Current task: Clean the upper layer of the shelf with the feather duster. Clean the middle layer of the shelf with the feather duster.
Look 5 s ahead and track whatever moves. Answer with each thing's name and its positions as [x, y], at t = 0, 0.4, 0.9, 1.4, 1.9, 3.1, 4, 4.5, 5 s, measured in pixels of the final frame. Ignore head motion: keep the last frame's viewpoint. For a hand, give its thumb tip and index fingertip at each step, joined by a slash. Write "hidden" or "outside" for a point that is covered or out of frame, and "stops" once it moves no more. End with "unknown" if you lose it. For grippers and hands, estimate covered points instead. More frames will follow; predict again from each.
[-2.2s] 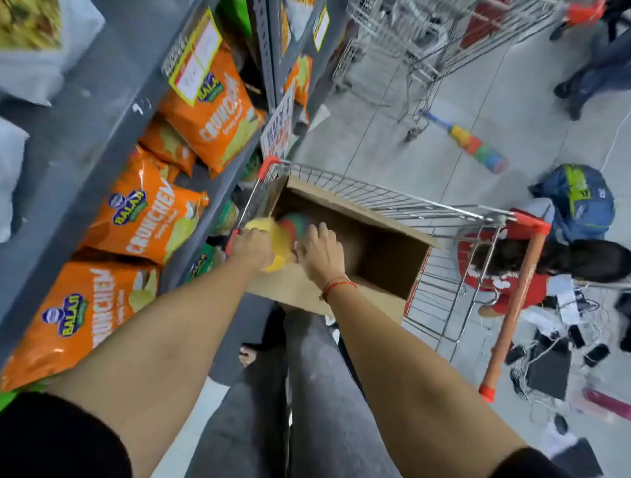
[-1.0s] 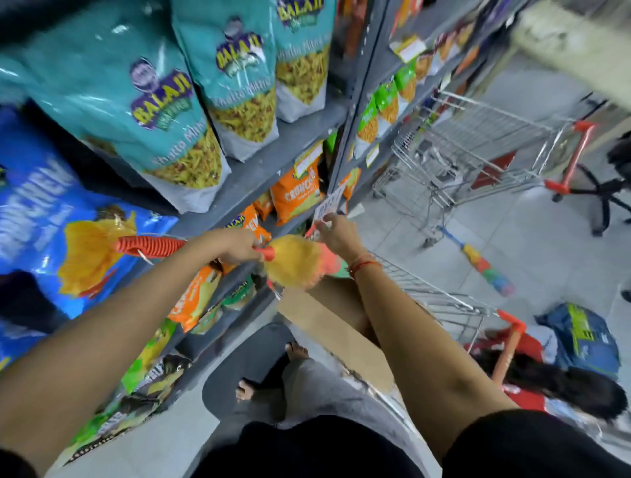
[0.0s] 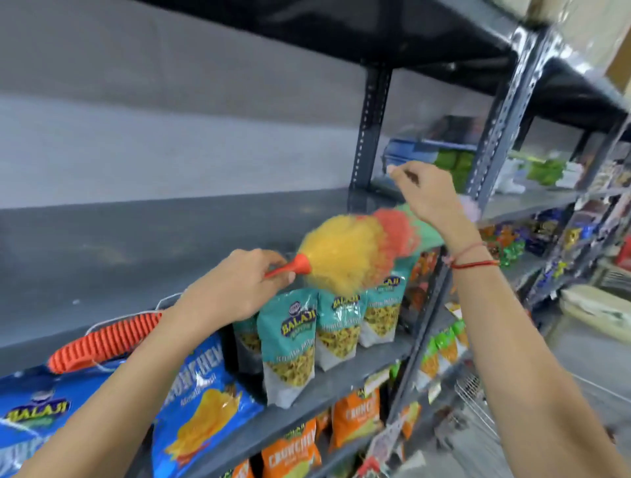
rainbow feather duster with red handle: [335, 255] [263, 220] [331, 217] [358, 220] [309, 220] [202, 253] outside outside outside
left hand: [294, 270]/[290, 281] [239, 229]/[229, 238] [304, 226]/[295, 225] [334, 228]/[319, 231] [288, 233]/[275, 234] [168, 268]/[136, 273] outside outside outside
right hand: [390, 167]/[393, 175] [382, 191]/[385, 198] [384, 216]/[381, 221] [390, 224]/[378, 239] [376, 232]/[371, 233] [346, 237]/[339, 244] [222, 252]/[228, 281] [89, 274]/[106, 308] outside/[3, 338]

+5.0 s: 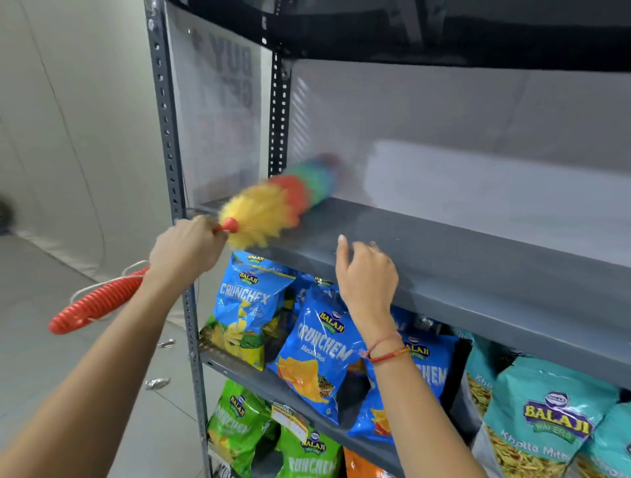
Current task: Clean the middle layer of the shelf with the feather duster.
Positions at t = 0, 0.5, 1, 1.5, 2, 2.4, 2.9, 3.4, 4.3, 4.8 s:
rainbow feather duster with red handle: [252, 216] [290, 237] [287, 236] [218, 214] [186, 219] [187, 219] [209, 214] [191, 222] [211, 219] [278, 239]
left hand: [225, 225]/[221, 228] [262, 245]/[261, 248] [264, 245]/[262, 248] [202, 229]/[191, 234] [155, 228]/[147, 235] [159, 233]/[154, 239] [183, 229]/[172, 233] [170, 234]/[161, 240] [183, 232]/[175, 237] [253, 247]/[251, 253]
right hand: [344, 243]/[353, 270] [314, 248]/[335, 257] [304, 258]/[338, 251] [303, 261]/[340, 252] [301, 262]/[337, 255] [300, 258]/[338, 254] [300, 259]/[337, 256] [300, 263]/[336, 259] [302, 254]/[336, 250] [326, 235]/[349, 233]

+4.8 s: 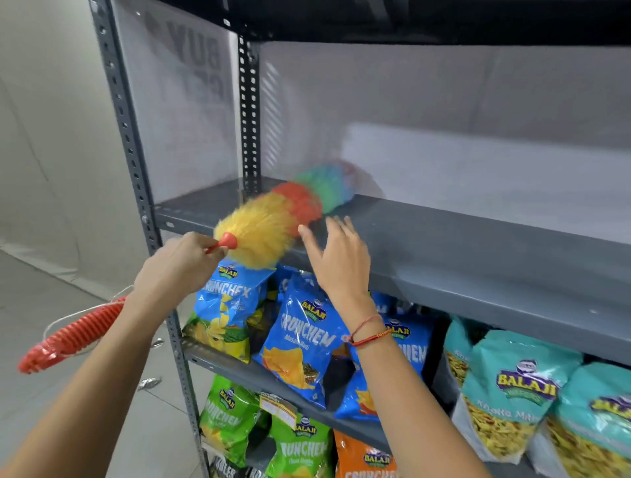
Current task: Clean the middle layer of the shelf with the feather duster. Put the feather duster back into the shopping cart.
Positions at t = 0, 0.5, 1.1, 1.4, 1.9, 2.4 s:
rainbow feather duster with red handle: [253, 233] [475, 291] outside outside outside outside
left hand: [227, 242]/[226, 249] [452, 287]/[443, 299] outside outside outside outside
right hand: [301, 225]/[326, 222] [507, 224]/[523, 234] outside outside outside outside

